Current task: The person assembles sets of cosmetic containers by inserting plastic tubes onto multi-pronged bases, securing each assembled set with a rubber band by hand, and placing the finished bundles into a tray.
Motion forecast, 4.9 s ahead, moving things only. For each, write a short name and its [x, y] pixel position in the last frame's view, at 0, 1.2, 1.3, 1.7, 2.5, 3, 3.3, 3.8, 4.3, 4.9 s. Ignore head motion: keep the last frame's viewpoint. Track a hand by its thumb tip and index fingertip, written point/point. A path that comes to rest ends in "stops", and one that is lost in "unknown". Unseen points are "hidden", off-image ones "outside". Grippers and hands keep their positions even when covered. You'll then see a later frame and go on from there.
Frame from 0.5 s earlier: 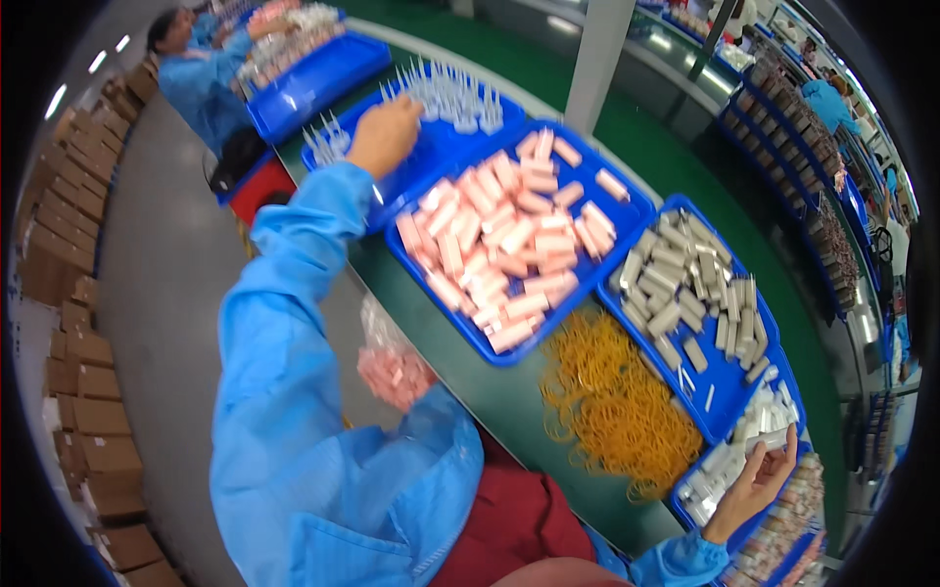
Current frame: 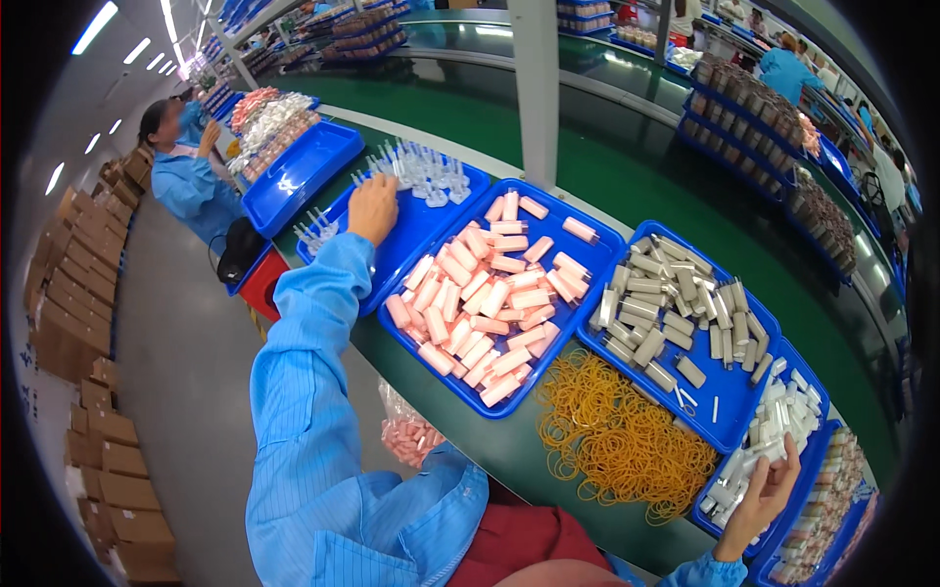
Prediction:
translucent multi-pronged base: hidden [628, 459] [648, 480] [655, 487] [621, 449] [640, 473] [626, 466] [559, 409] [567, 401] [629, 492]
white plastic tube: [774, 449] [725, 436] [717, 441] [706, 453] [646, 422] [679, 445] [652, 439] [553, 377] [558, 362] [647, 444]
grey plastic tube: hidden [693, 370] [693, 370] [693, 370] [695, 370] [681, 433] [661, 447] [571, 378] [580, 371] [654, 469]
pink plastic tube: [571, 266] [571, 266] [571, 266] [571, 266] [571, 266] [571, 266] [571, 266] [559, 260] [601, 312] [670, 459]
left hand: [389, 200]/[389, 187] [618, 462]/[637, 445] [640, 490]/[660, 470] [648, 495]/[666, 477] [614, 454]/[632, 440] [626, 475]/[648, 464] [618, 469]/[627, 436] [557, 419]/[555, 398] [558, 408]/[565, 390] [613, 490]/[637, 484]
right hand: [764, 462]/[786, 438] [746, 436]/[743, 411] [739, 438]/[733, 415] [733, 447]/[728, 424] [699, 374]/[706, 340] [703, 424]/[699, 392] [670, 447]/[683, 405] [568, 264]/[569, 251] [607, 315]/[610, 303] [692, 419]/[674, 440]

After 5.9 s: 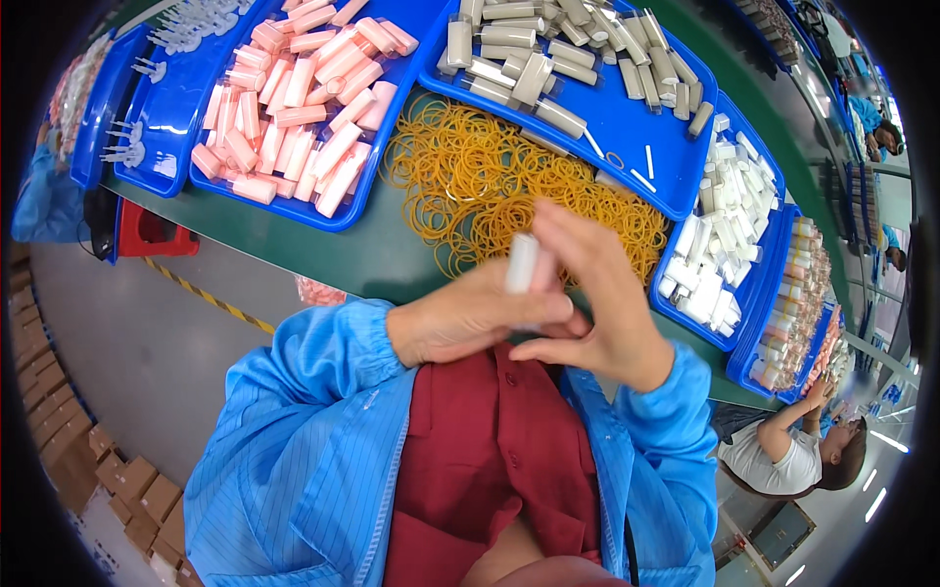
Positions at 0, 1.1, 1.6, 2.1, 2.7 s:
white plastic tube: [521, 264] [533, 163] [508, 200] [555, 237] [598, 227]
grey plastic tube: hidden [530, 129] [510, 169] [560, 206] [601, 196]
pink plastic tube: [545, 269] [570, 163] [546, 186] [589, 232] [636, 215]
yellow rubber band: hidden [639, 179] [605, 224] [576, 192] [634, 232]
left hand: [563, 295]/[566, 292] [613, 224]/[578, 204] [580, 228]/[561, 206] [580, 267]/[563, 239] [620, 240]/[613, 204]
right hand: [537, 309]/[557, 221] [659, 212]/[660, 211] [645, 238]/[633, 240] [589, 277]/[628, 201] [628, 253]/[693, 160]

